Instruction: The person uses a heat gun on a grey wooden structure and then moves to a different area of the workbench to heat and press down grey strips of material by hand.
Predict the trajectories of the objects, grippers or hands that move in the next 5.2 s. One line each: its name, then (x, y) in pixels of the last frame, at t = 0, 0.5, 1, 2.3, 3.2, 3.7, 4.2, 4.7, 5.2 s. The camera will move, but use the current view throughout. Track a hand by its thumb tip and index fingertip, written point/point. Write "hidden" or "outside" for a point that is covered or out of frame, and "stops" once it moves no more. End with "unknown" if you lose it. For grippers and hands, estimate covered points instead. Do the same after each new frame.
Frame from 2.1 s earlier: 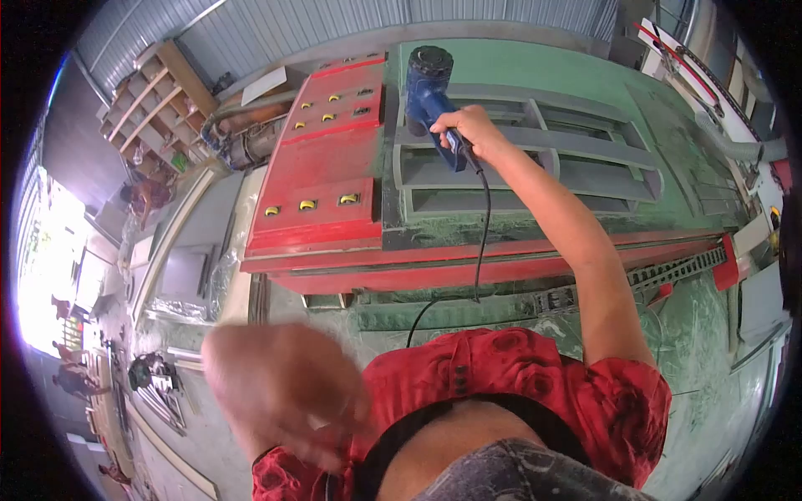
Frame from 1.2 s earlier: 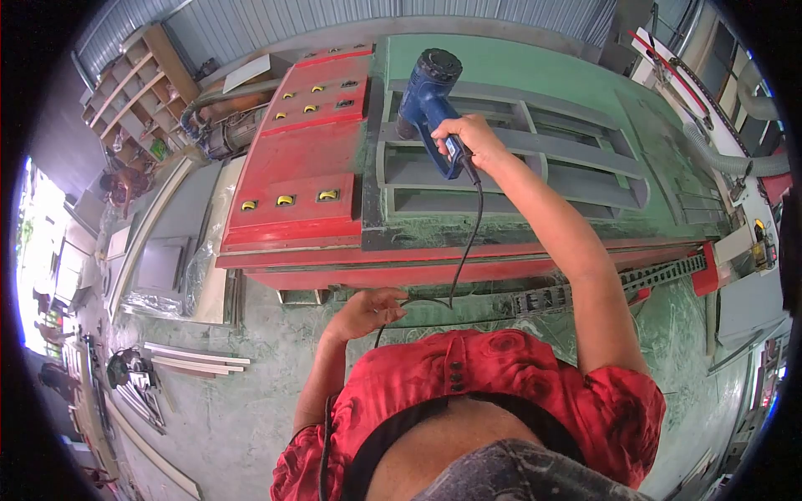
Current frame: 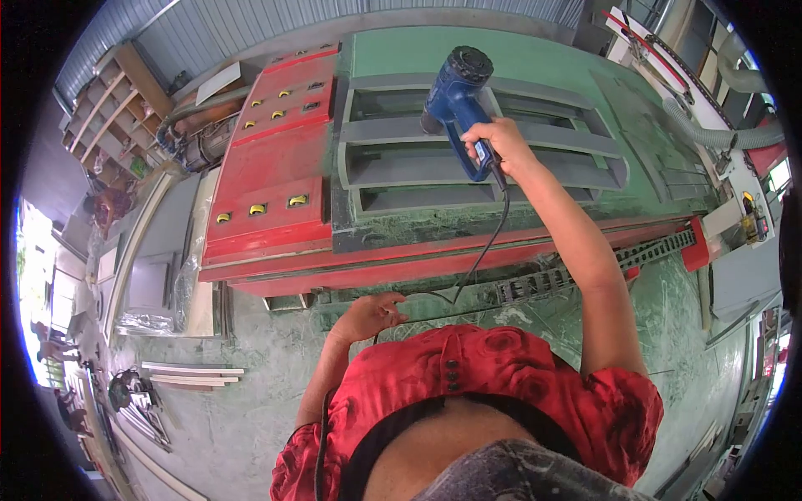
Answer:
blue corded heat gun: (461, 105) (466, 102) (515, 109) (545, 116) (598, 131) (595, 155) (591, 179) (606, 131) (653, 137)
left hand: (401, 321)/(403, 300) (404, 319)/(407, 298) (515, 151)/(499, 148) (566, 145)/(559, 155) (612, 155)/(606, 165) unknown
right hand: (467, 135)/(470, 136) (472, 134)/(476, 133) (519, 135)/(521, 137) (552, 148)/(552, 147) (600, 155)/(599, 157) unknown

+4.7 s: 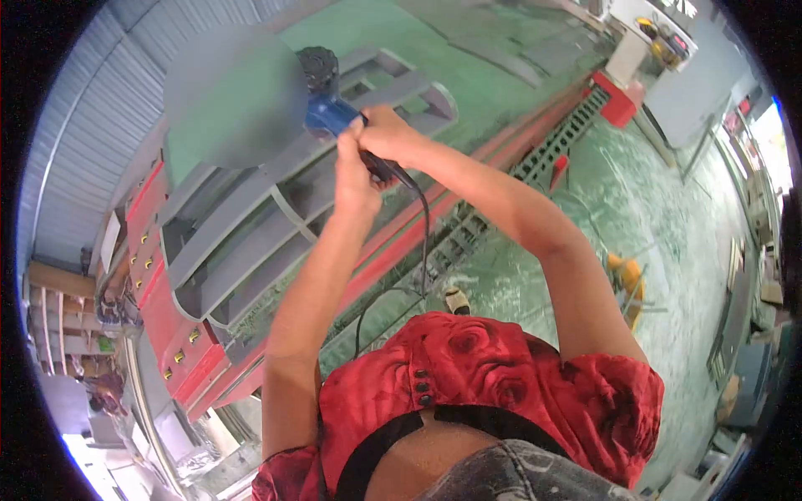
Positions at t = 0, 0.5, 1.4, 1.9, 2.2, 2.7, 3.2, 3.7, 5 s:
blue corded heat gun: (326, 110) (421, 46) (439, 52) (453, 61) (471, 79) (457, 94) (454, 96) (423, 111) (376, 147)
left hand: (352, 121)/(377, 131) (456, 64)/(462, 80) (474, 69)/(474, 85) (493, 91)/(489, 100) (518, 115)/(510, 115) (502, 122)/(500, 130) (498, 126)/(495, 130) (468, 145)/(468, 152) (419, 183)/(427, 185)
right hand: (348, 135)/(353, 140) (443, 79)/(444, 79) (459, 86)/(459, 81) (477, 105)/(475, 95) (496, 131)/(495, 114) (484, 139)/(483, 127) (481, 139)/(480, 129) (450, 163)/(451, 149) (415, 192)/(415, 179)

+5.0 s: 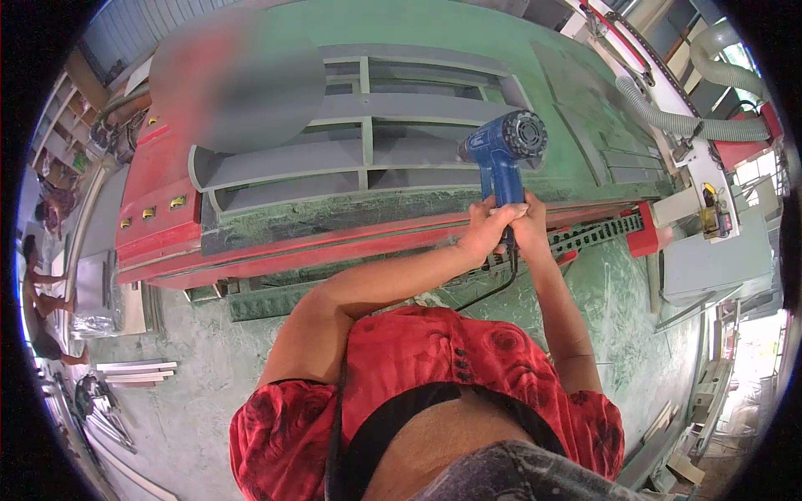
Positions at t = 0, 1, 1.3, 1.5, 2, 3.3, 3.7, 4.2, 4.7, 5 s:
blue corded heat gun: (497, 153) (415, 145) (413, 148) (412, 147) (380, 138) (338, 155) (314, 159) (256, 159) stops
left hand: (521, 204)/(514, 209) (434, 201)/(440, 203) (428, 202)/(435, 206) (423, 204)/(433, 204) (394, 216)/(409, 195) (355, 209)/(369, 203) (332, 215)/(350, 210) (277, 207)/(296, 205) (278, 212)/(300, 207) (279, 215)/(294, 209)
right hand: (500, 207)/(502, 197) (423, 204)/(429, 194) (420, 205)/(428, 196) (417, 205)/(425, 197) (370, 211)/(389, 187) (347, 213)/(359, 202) (334, 214)/(343, 205) (286, 209)/(295, 196) (286, 213)/(294, 202) (281, 217)/(288, 206)

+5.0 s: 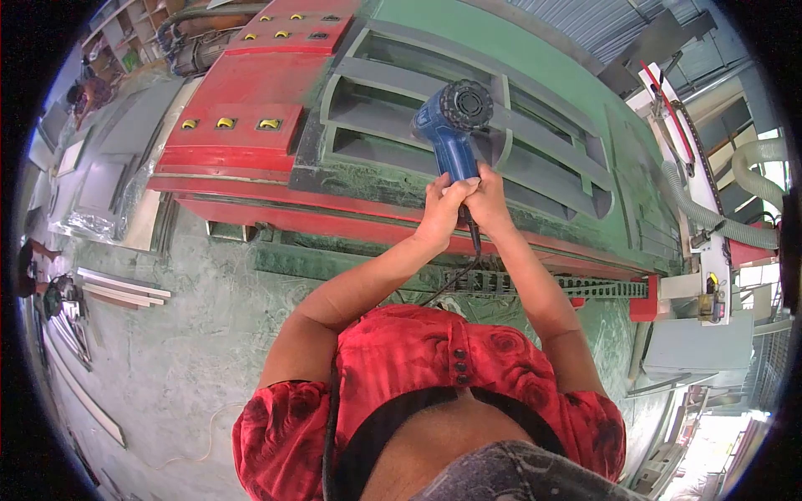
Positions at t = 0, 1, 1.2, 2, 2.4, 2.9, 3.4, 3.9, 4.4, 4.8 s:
blue corded heat gun: (452, 128) (366, 93) (369, 94) (393, 103) (446, 121) (449, 127) (432, 131) (368, 152) (364, 152) (376, 154)
left hand: (467, 181)/(465, 181) (394, 133)/(398, 142) (395, 135)/(400, 144) (420, 149)/(423, 154) (465, 172)/(465, 177) (468, 175)/(462, 173) (458, 185)/(454, 180) (406, 198)/(402, 193) (396, 197)/(396, 193) (406, 202)/(404, 197)
right hand: (456, 183)/(460, 176) (384, 140)/(388, 135) (385, 142)/(390, 135) (408, 154)/(412, 145) (451, 172)/(455, 162) (454, 174)/(456, 168) (439, 182)/(442, 171) (387, 200)/(389, 183) (381, 196)/(384, 183) (391, 201)/(393, 187)

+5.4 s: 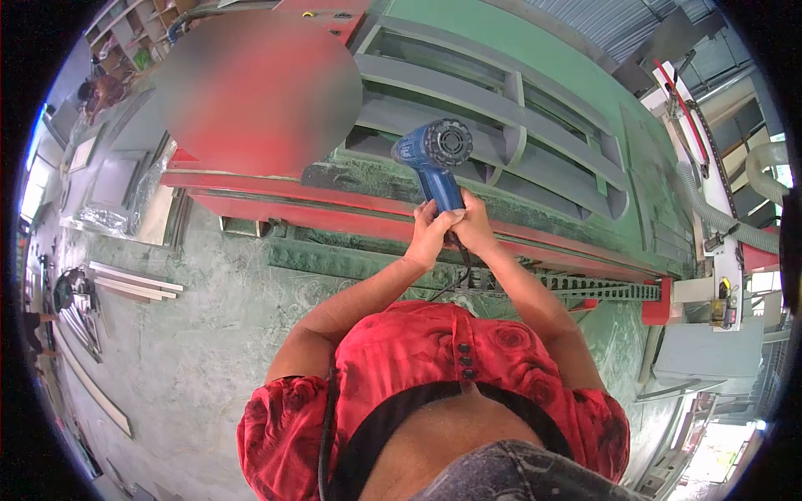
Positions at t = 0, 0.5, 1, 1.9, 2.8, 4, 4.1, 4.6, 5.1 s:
blue corded heat gun: (432, 162) (435, 164) (479, 181) (493, 191) (535, 248) (533, 229) (539, 229) (548, 219) (542, 211)
left hand: (457, 211)/(456, 211) (456, 214)/(455, 214) (490, 232)/(487, 230) (499, 241)/(495, 239) (523, 290)/(512, 273) (531, 271)/(520, 262) (544, 268)/(532, 263) (556, 251)/(550, 256) (555, 245)/(546, 253)
right hand: (441, 211)/(445, 196) (441, 211)/(447, 199) (476, 228)/(482, 219) (484, 236)/(489, 231) (501, 291)/(514, 270) (516, 274)/(522, 254) (523, 274)/(529, 255) (538, 262)/(539, 255) (535, 257)/(535, 254)

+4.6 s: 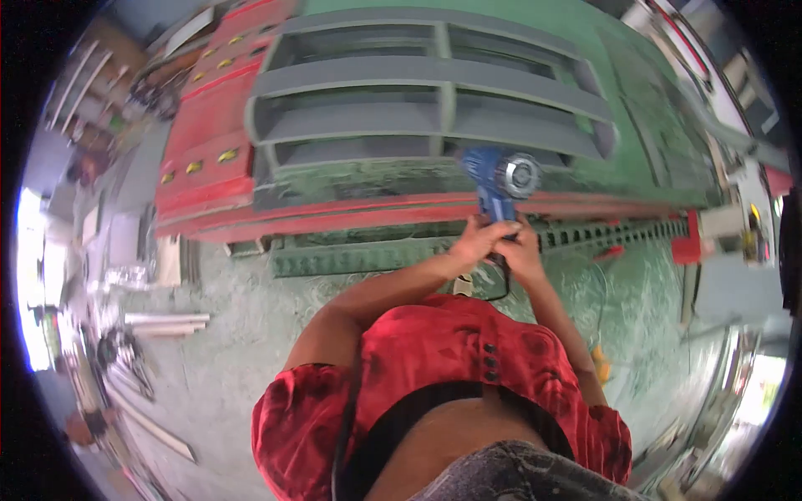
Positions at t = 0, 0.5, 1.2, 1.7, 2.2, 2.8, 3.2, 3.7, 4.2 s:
blue corded heat gun: (497, 184) (487, 176) (555, 186) (554, 180) (588, 194) (603, 195) (606, 200) (640, 200) (642, 198)
left hand: (512, 223)/(512, 226) (506, 216)/(507, 224) (569, 232)/(562, 232) (568, 226)/(561, 229) (595, 238)/(586, 240) (611, 234)/(603, 238) (615, 240)/(606, 241) (639, 243)/(638, 236) (646, 241)/(643, 237)
right hand: (493, 239)/(495, 229) (490, 233)/(492, 228) (550, 242)/(552, 220) (548, 237)/(552, 219) (575, 244)/(578, 226) (595, 242)/(597, 224) (599, 247)/(600, 228) (628, 247)/(633, 226) (627, 245)/(634, 222)

